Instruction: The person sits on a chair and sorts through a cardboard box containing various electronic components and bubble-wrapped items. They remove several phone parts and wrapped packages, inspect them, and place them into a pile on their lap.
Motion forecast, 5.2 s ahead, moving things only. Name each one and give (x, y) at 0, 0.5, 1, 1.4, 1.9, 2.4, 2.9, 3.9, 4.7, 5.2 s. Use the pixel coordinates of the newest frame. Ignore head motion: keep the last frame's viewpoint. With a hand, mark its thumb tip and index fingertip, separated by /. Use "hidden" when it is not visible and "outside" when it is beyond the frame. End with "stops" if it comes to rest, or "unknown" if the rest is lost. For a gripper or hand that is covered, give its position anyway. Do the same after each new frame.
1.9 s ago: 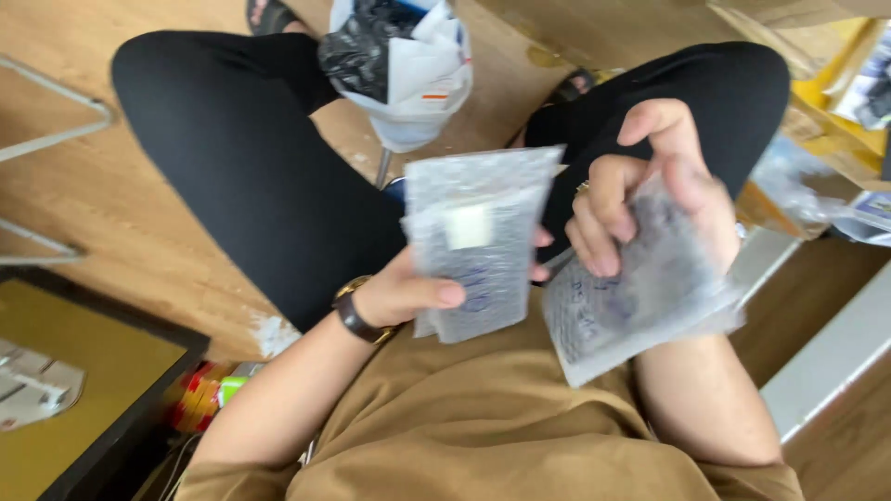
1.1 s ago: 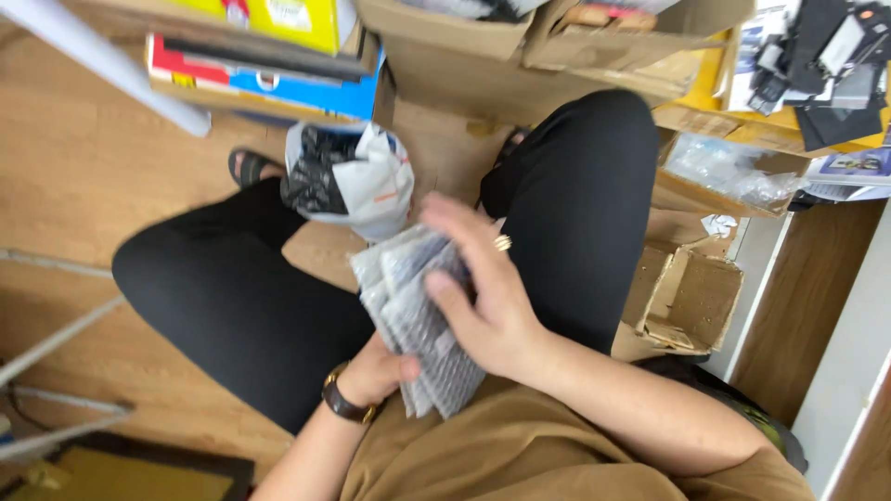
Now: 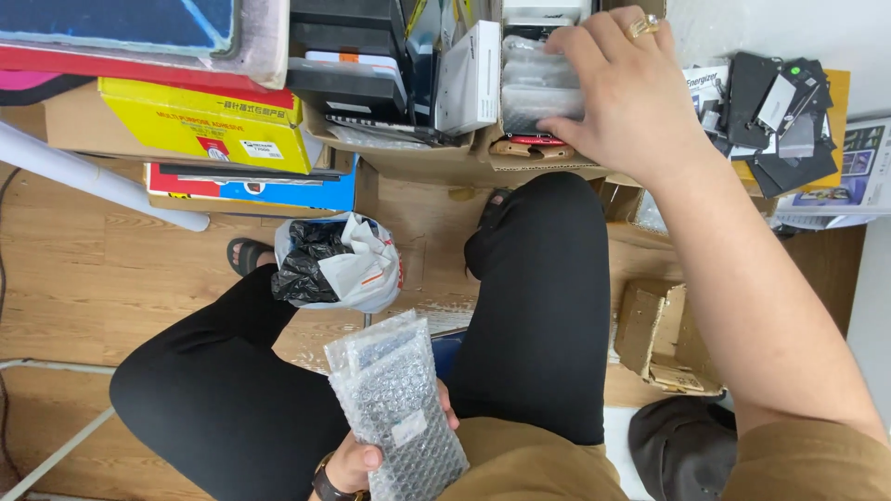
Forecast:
bubble-wrapped packets with yellow sticker: (376, 376) (376, 363) (365, 366) (371, 371) (405, 373) (401, 359) (389, 361) (395, 363) (383, 365) (385, 363)
bubble-wrapped dark part with white label: (406, 420) (405, 404) (395, 400) (412, 382) (437, 360) (429, 310) (425, 301) (433, 296) (416, 294) (419, 292)
bubble-wrapped phone housing marked XSM: (540, 114) (538, 114) (671, 67) (748, 357) (497, 424) (555, 431) (557, 406) (462, 434) (542, 384) (548, 374)
flat white sleeve packet: hidden hidden (651, 52) (737, 333) (480, 416) (499, 423) (495, 410) (432, 441) (474, 408) (481, 401)
bubble-wrapped blue phone housing: hidden hidden (631, 44) (726, 313) (470, 413) (465, 427) (458, 407) hidden hidden hidden
bubble-wrapped white phone housing marked 11: hidden hidden hidden (715, 295) (458, 412) (450, 414) (446, 406) hidden (429, 400) (432, 395)
mint green phone housing in bubble sleeve: hidden hidden hidden (702, 274) (445, 411) (431, 409) (429, 408) (421, 412) (416, 399) (420, 397)
bubble-wrapped white triple-camera phone housing: hidden hidden hidden (686, 253) (431, 405) (419, 404) (415, 398) hidden hidden hidden
left hand: (380, 439)/(425, 384) (380, 423)/(426, 368) (368, 417)/(417, 360) (384, 404)/(442, 348) (424, 412)/(454, 349) (413, 391)/(448, 371) (405, 385)/(441, 360) (407, 392)/(443, 364) stops
right hand: (543, 124)/(553, 41) (544, 128)/(544, 50) (709, 57)/(716, 54) (733, 203)/(694, 153) (458, 467)/(518, 335) (585, 443)/(532, 379) (588, 412)/(543, 363) (500, 444)/(503, 357) (596, 423)/(545, 373) (601, 407)/(549, 366)

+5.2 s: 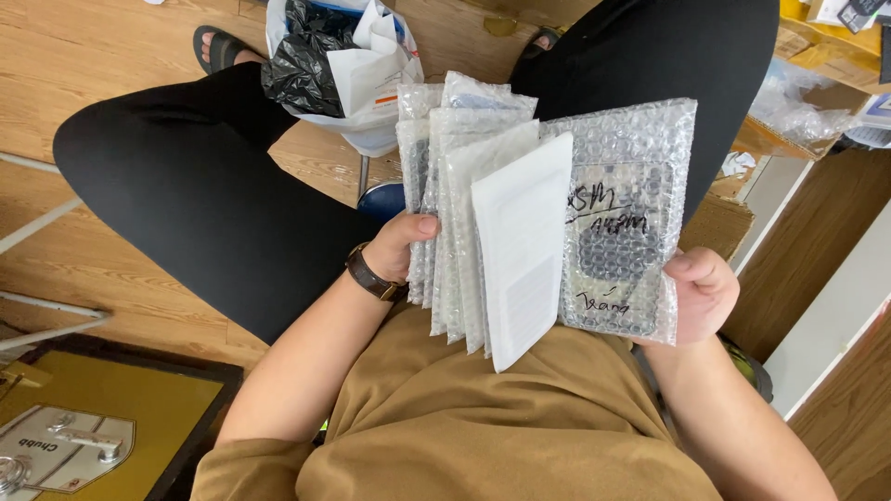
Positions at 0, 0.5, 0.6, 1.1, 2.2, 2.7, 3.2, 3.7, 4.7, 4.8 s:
bubble-wrapped packets with yellow sticker: (416, 189) (433, 191) (431, 189) (428, 192) (434, 183) (499, 193) hidden hidden hidden hidden
bubble-wrapped dark part with white label: (473, 106) (468, 166) (465, 166) (472, 120) (484, 118) hidden hidden hidden hidden hidden
bubble-wrapped phone housing marked XSM: (624, 223) (585, 222) (599, 221) (644, 210) (677, 255) (681, 277) (783, 210) outside (776, 208) (814, 205)
flat white sleeve packet: (522, 248) (549, 239) (583, 235) (620, 226) (636, 262) (647, 278) (764, 202) outside (797, 232) (868, 231)
black phone battery: hidden hidden hidden (549, 287) (549, 296) (568, 297) (701, 211) hidden hidden hidden
bubble-wrapped blue phone housing: hidden (528, 236) (536, 235) (540, 249) (531, 250) (579, 241) (529, 228) (548, 236) (710, 262) (763, 269)
bubble-wrapped white phone housing marked 11: (466, 234) (512, 229) (517, 229) (515, 243) (486, 236) (537, 227) (503, 175) (513, 188) (597, 242) (583, 230)
mint green phone housing in bubble sleeve: (451, 234) (488, 236) (489, 236) (478, 251) (459, 240) hidden hidden hidden hidden hidden
bubble-wrapped white triple-camera phone housing: hidden (472, 229) (469, 229) (452, 235) hidden hidden hidden hidden hidden hidden
left hand: (437, 227)/(474, 202) (478, 225)/(484, 169) (470, 223)/(482, 171) (455, 234)/(483, 194) (440, 211)/(483, 203) (522, 263)/(485, 126) (538, 249)/(480, 117) (546, 251)/(489, 125) (572, 268)/(495, 134) (569, 262)/(496, 134)
right hand: (675, 266)/(629, 214) (537, 284)/(587, 154) (560, 268)/(587, 157) (660, 247)/(612, 188) (650, 287)/(600, 230) (638, 304)/(618, 246) (781, 205)/(733, 189) outside (710, 306)/(664, 226) (773, 309)/(685, 210)

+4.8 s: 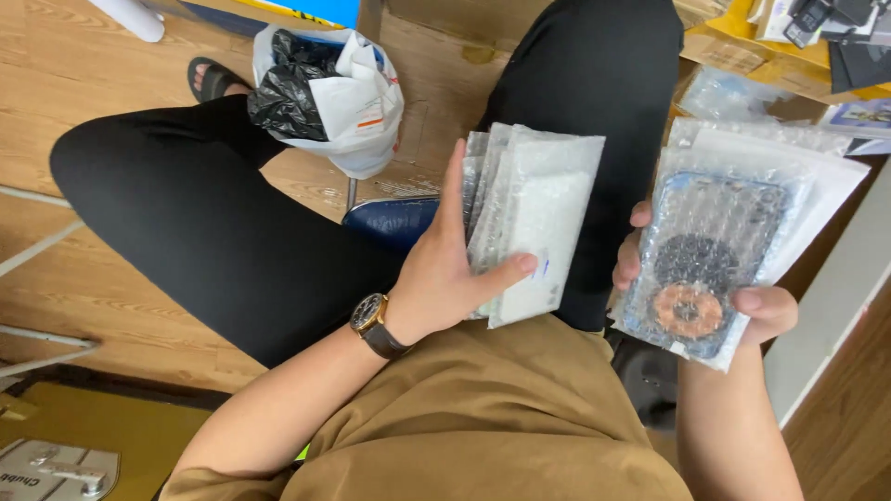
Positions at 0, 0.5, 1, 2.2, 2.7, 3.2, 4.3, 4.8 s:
bubble-wrapped phone housing marked XSM: (745, 195) (751, 191) (699, 204) hidden hidden hidden hidden hidden
flat white sleeve packet: (794, 216) (799, 214) (725, 226) (751, 214) (749, 215) (749, 213) (760, 193) (755, 189)
bubble-wrapped blue phone housing: (707, 257) (713, 248) (653, 254) hidden hidden hidden hidden hidden
bubble-wrapped white phone housing marked 11: (543, 230) (547, 228) (556, 240) (669, 245) (665, 244) (664, 243) (673, 241) (672, 240)
mint green phone housing in bubble sleeve: hidden (491, 240) (509, 236) (524, 244) stops
left hand: (531, 261)/(457, 143) (501, 228)/(459, 142) (500, 233)/(457, 144) (526, 247)/(459, 145) (519, 242)/(458, 143) stops
right hand: (716, 294)/(636, 207) (742, 291)/(671, 192) (666, 281)/(614, 201) (664, 268)/(596, 190) (673, 269)/(601, 192) (677, 262)/(602, 187) (679, 241)/(600, 176) (682, 233)/(599, 174)

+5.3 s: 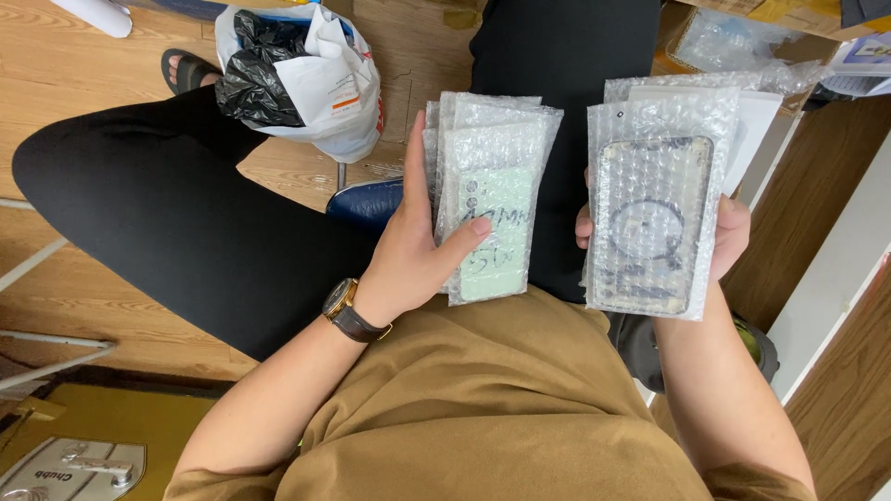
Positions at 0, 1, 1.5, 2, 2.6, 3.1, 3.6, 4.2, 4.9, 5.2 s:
flat white sleeve packet: (748, 146) (720, 150) (708, 161) (717, 179) (650, 173) hidden hidden hidden hidden hidden
bubble-wrapped blue phone housing: hidden hidden (681, 197) (671, 223) hidden hidden hidden hidden hidden hidden
bubble-wrapped white phone housing marked 11: (654, 209) (620, 217) (604, 223) (611, 221) (601, 223) hidden hidden hidden hidden hidden
mint green phone housing in bubble sleeve: (494, 220) (482, 218) (485, 218) (516, 224) (514, 252) (550, 266) (522, 286) (443, 267) (450, 335) (457, 387)
bubble-wrapped white triple-camera phone housing: hidden hidden hidden (468, 190) (476, 172) (545, 200) (536, 205) (405, 253) stops
left hand: (488, 217)/(419, 117) (435, 209)/(424, 116) (439, 212)/(427, 118) (475, 232)/(425, 119) (475, 253)/(470, 153) (522, 259)/(532, 145) (493, 255)/(523, 153) (419, 183)/(452, 132) (446, 366)/(410, 309) (367, 376)/(418, 337)
right hand: (666, 196)/(578, 139) (671, 217)/(573, 164) (665, 221)/(572, 167) (625, 240)/(622, 168) (610, 228)/(636, 166) (635, 227)/(677, 160) (577, 223)/(604, 144) (518, 259)/(535, 197) (539, 337)/(518, 328) (495, 384)/(487, 362)

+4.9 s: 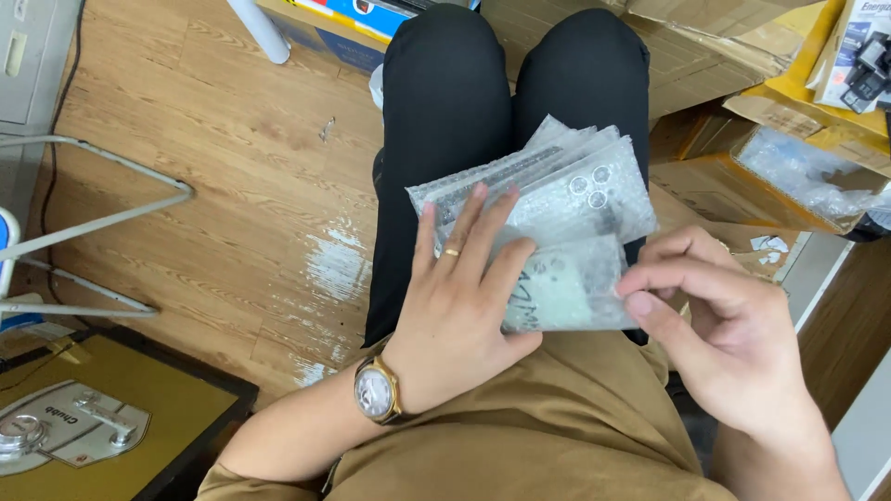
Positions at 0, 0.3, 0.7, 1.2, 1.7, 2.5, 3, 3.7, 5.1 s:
mint green phone housing in bubble sleeve: (550, 288) (574, 298) (620, 201) (641, 203) (677, 224) (737, 192) (763, 192) (723, 223) (570, 136)
left hand: (530, 328)/(525, 255) (511, 265)/(564, 236) (500, 248)/(521, 151) (561, 165)/(583, 147) (611, 277)/(686, 248) (626, 282)/(708, 289) (603, 294)/(703, 312) (611, 255)/(709, 316) (592, 132)/(635, 117)
right hand: (634, 295)/(616, 285) (598, 313)/(592, 297) (761, 199)/(738, 189) (775, 229)/(767, 205) (833, 197)/(825, 165) outside outside outside (627, 158)/(629, 120)

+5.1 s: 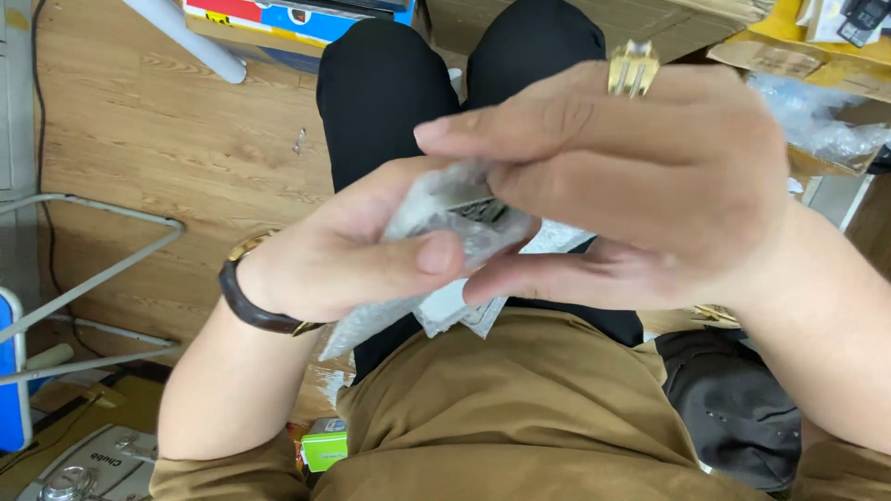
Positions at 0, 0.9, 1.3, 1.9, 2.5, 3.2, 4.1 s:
mint green phone housing in bubble sleeve: (439, 244) (288, 236) (352, 220) (397, 212) stops
bubble-wrapped white triple-camera phone housing: hidden (465, 239) (482, 258) (495, 294) (623, 352) (474, 265) (469, 275)
left hand: (451, 250)/(530, 184) (355, 274)/(323, 205) (388, 260)/(366, 199) (416, 261)/(379, 190) (411, 261)/(378, 192) (412, 266)/(383, 191) (414, 267)/(385, 190)
right hand: (485, 288)/(508, 209) (524, 252)/(511, 167) (558, 254)/(529, 186) (548, 321)/(550, 262) (690, 390)/(673, 377) (562, 210)/(518, 208) (529, 292)/(512, 287)

